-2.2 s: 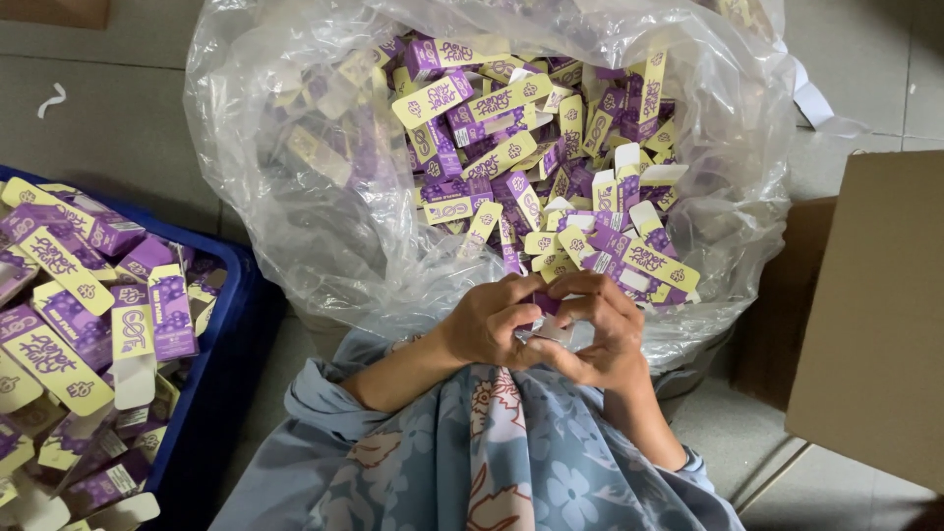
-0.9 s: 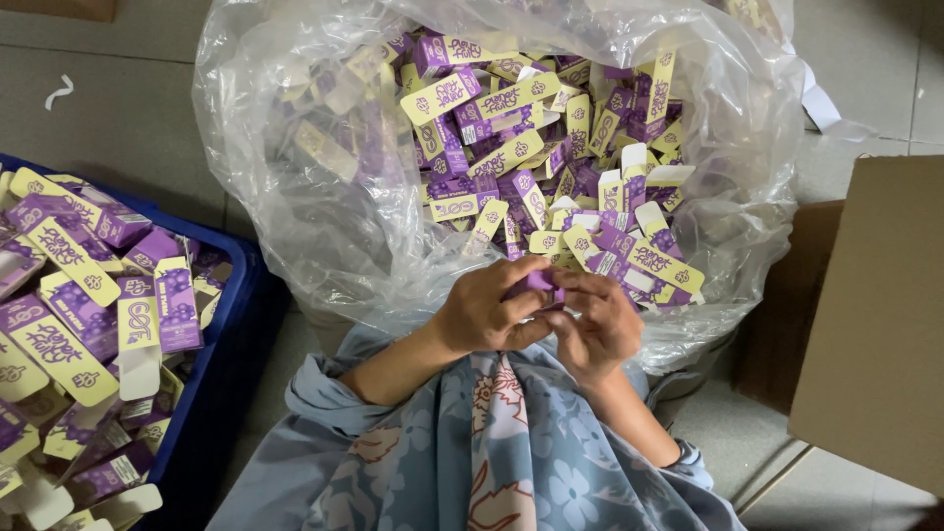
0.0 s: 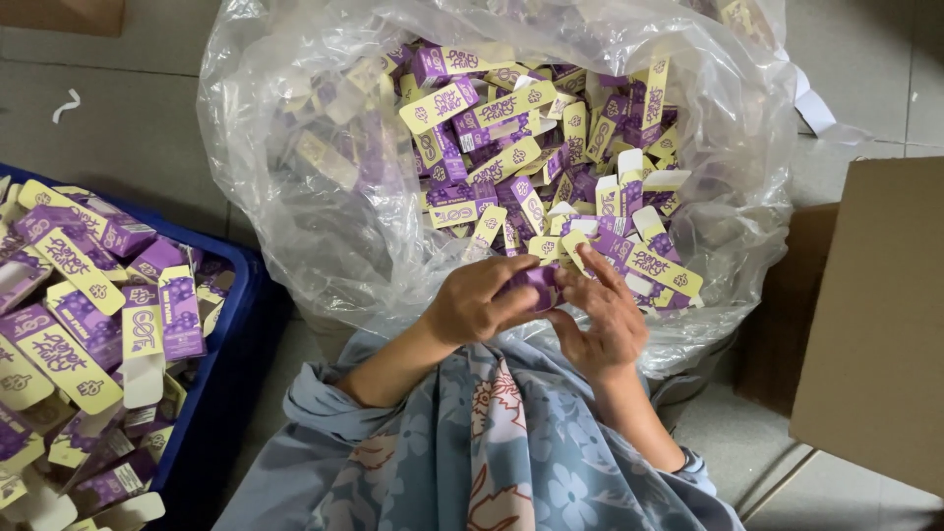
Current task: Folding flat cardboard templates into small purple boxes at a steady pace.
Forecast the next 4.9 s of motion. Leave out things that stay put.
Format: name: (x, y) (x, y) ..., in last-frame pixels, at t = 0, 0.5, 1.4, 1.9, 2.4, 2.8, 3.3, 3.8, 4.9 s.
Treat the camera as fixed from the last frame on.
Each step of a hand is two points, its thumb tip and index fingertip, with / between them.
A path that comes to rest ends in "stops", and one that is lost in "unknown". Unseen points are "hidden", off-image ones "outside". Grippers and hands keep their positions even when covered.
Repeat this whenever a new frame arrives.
purple and yellow carton: (537, 288) (542, 190) (543, 178) (535, 184) (533, 192) (533, 192) (537, 195) (537, 197) (547, 203)
left hand: (544, 304)/(539, 292) (570, 210)/(555, 156) (563, 193)/(553, 154) (554, 190)/(542, 168) (546, 196)/(540, 173) (544, 202)/(533, 173) (540, 207)/(536, 178) (546, 207)/(536, 181) (562, 213)/(552, 181)
right hand: (543, 309)/(564, 293) (555, 202)/(563, 189) (568, 164)/(559, 160) (537, 186)/(540, 176) (530, 193)/(538, 186) (548, 182)/(546, 181) (550, 191)/(553, 182) (547, 192)/(551, 180) (576, 198)/(569, 189)

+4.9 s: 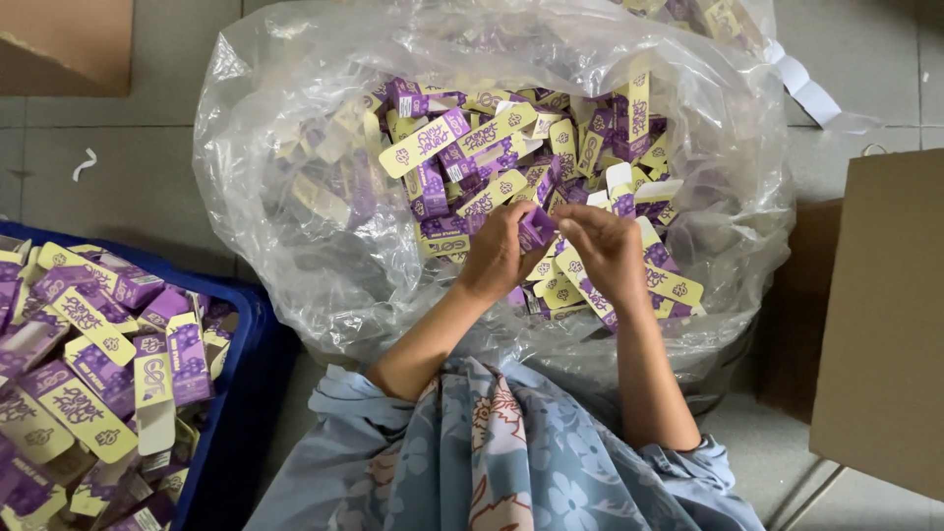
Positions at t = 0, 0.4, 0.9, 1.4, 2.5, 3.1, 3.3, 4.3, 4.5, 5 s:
purple and yellow carton: (535, 229) (497, 219) (519, 225) (512, 221) (583, 223) (587, 224) (579, 225) (573, 233) (573, 235) (581, 232)
left hand: (553, 237)/(540, 207) (480, 179)/(511, 194) (501, 187)/(518, 194) (500, 190)/(525, 197) (559, 251)/(552, 199) (564, 262)/(546, 217) (567, 261)/(545, 212) (546, 252)/(541, 218) (552, 265)/(542, 223) (560, 263)/(546, 224)
right hand: (564, 223)/(555, 214) (540, 236)/(539, 210) (519, 269)/(538, 216) (528, 246)/(535, 229) (585, 224)/(548, 214) (583, 240)/(563, 222) (576, 235)/(543, 217) (585, 225)/(543, 214) (578, 232)/(525, 216) (582, 247)/(545, 233)

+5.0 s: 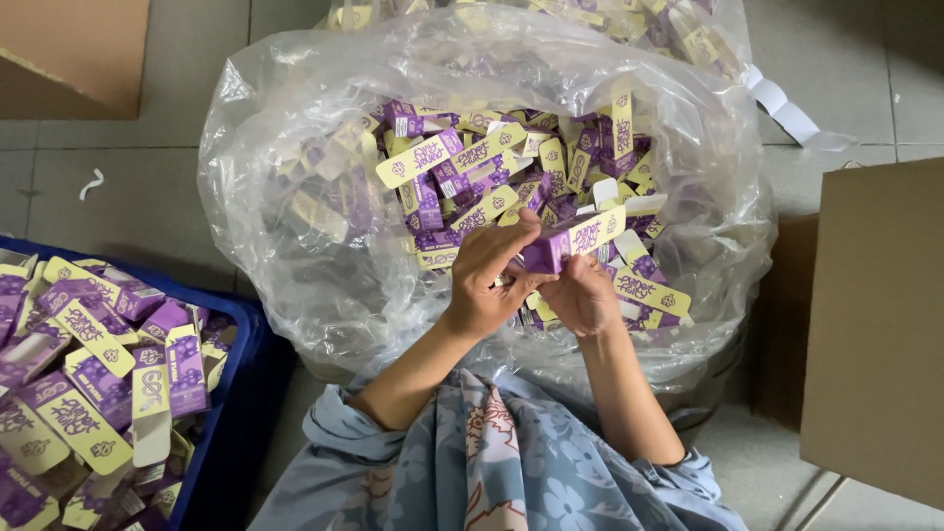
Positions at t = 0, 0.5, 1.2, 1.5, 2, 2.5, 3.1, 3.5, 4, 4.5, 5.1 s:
purple and yellow carton: (569, 239) (568, 240) (563, 240) (559, 236) (559, 239) (559, 234) (555, 230) (552, 230) (536, 243) (536, 269) (564, 148)
left hand: (551, 269)/(536, 231) (549, 267)/(538, 230) (545, 268)/(536, 234) (539, 262)/(531, 229) (549, 266)/(532, 227) (523, 246)/(523, 232) (540, 270)/(533, 233) (535, 282)/(521, 239) (525, 269)/(512, 228) (528, 279)/(513, 233) (528, 265)/(487, 215)
right hand: (571, 253)/(536, 241) (574, 240)/(528, 230) (563, 249)/(541, 266) (559, 250)/(536, 260) (564, 235)/(523, 234) (565, 232)/(525, 235) (568, 234)/(522, 239) (542, 246)/(523, 274) (500, 275)/(511, 268) (581, 286)/(579, 278) (552, 203)/(592, 155)

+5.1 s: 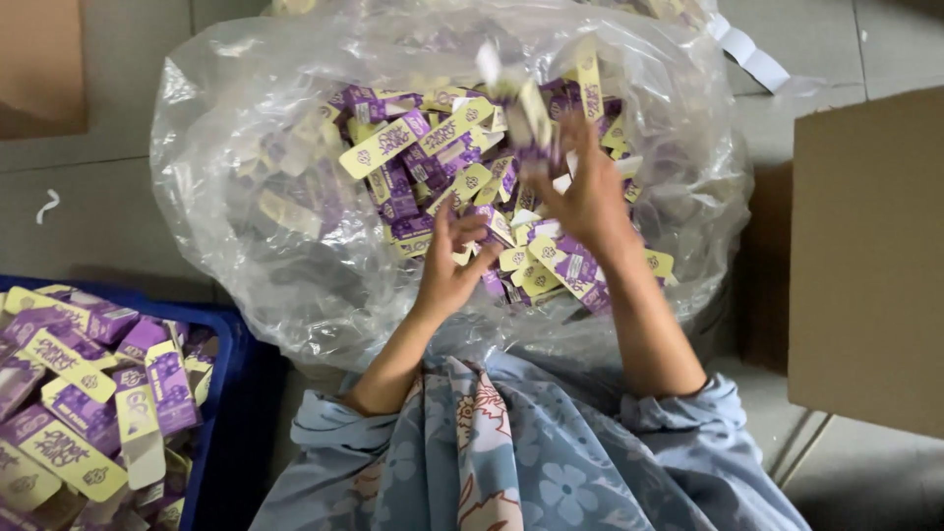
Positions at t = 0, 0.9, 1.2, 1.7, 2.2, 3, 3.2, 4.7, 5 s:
purple and yellow carton: (528, 118) (540, 143) stops
purple and yellow carton: hidden hidden (537, 251) (466, 247) (477, 272) (495, 273) (493, 284) (474, 248) (478, 246)
flat purple and yellow carton template: (602, 268) (590, 254) (529, 250) (450, 260) (562, 221) (547, 281) stops
left hand: (504, 242)/(457, 195) (519, 265)/(504, 222) (538, 284)/(535, 228) (427, 233)/(475, 213) (496, 238)/(520, 245) (499, 305)/(491, 244) (491, 312)/(492, 237) (494, 259)/(482, 280) (504, 275)/(460, 221)
right hand: (521, 177)/(556, 122) (575, 284)/(608, 251) (568, 246)/(569, 267) (466, 292)/(502, 224) (565, 232)/(578, 218) (521, 279)/(527, 278) (522, 290)/(524, 284) (483, 256)/(475, 251) (489, 244)/(493, 252)

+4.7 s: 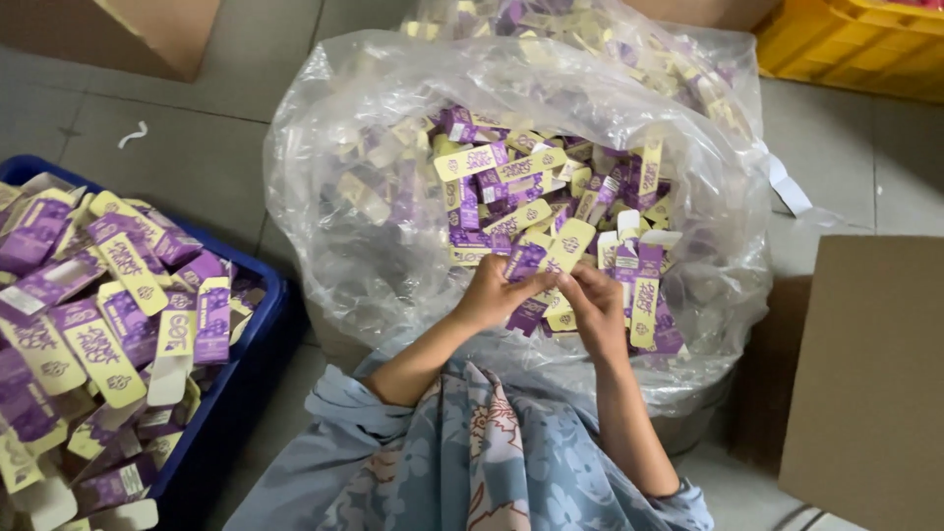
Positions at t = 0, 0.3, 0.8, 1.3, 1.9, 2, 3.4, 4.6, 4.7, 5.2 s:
purple and yellow carton: (543, 263) (545, 263) (518, 284) (533, 270) (554, 258) (562, 264) (548, 297) (551, 294) (554, 295) (562, 305)
left hand: (561, 275)/(540, 293) (565, 292)/(535, 237) (517, 304)/(538, 272) (552, 274)/(556, 264) (550, 258)/(543, 239) (558, 282)/(535, 220) (552, 309)/(558, 254) (552, 323)/(555, 273) (554, 324)/(557, 277) (557, 336)/(558, 280)
right hand: (549, 272)/(542, 266) (553, 265)/(555, 272) (544, 271)/(538, 242) (552, 256)/(550, 229) (559, 272)/(570, 242) (571, 266)/(592, 235) (615, 280)/(594, 257) (574, 310)/(592, 290) (578, 307)/(602, 292) (564, 323)/(580, 313)

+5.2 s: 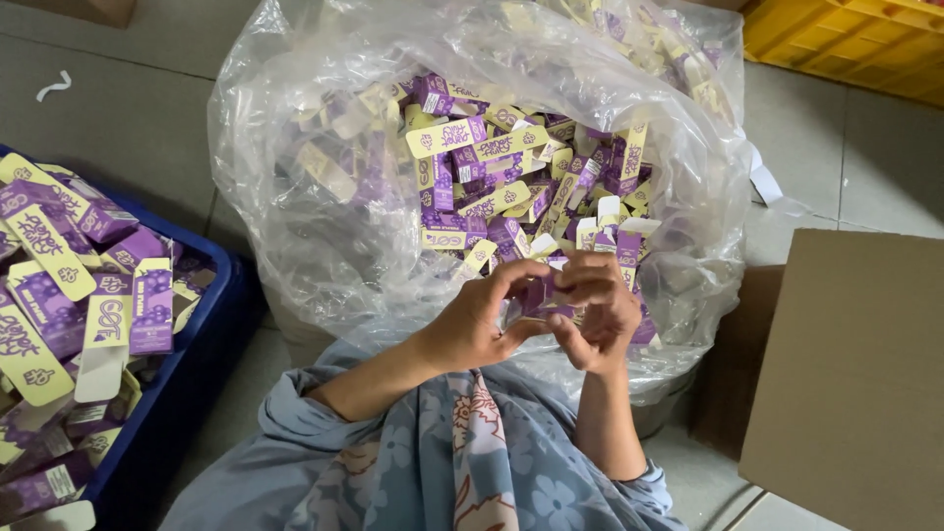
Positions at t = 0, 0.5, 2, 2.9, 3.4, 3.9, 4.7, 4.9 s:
purple and yellow carton: (547, 296) (548, 288) (533, 276) (515, 261) (518, 262) (525, 263) (510, 248) (513, 254)
left hand: (541, 328)/(545, 270) (534, 305)/(550, 289) (515, 278)/(534, 252) (526, 276)/(546, 275) (536, 290)/(558, 290) (513, 261)/(544, 258) (523, 270)/(545, 270) (521, 273)/(545, 271)
right hand: (549, 316)/(566, 305) (568, 314)/(578, 295) (529, 303)/(552, 271) (545, 296)/(551, 293) (545, 296)/(576, 280) (541, 278)/(541, 269) (533, 278)/(567, 262) (533, 281)/(564, 250)

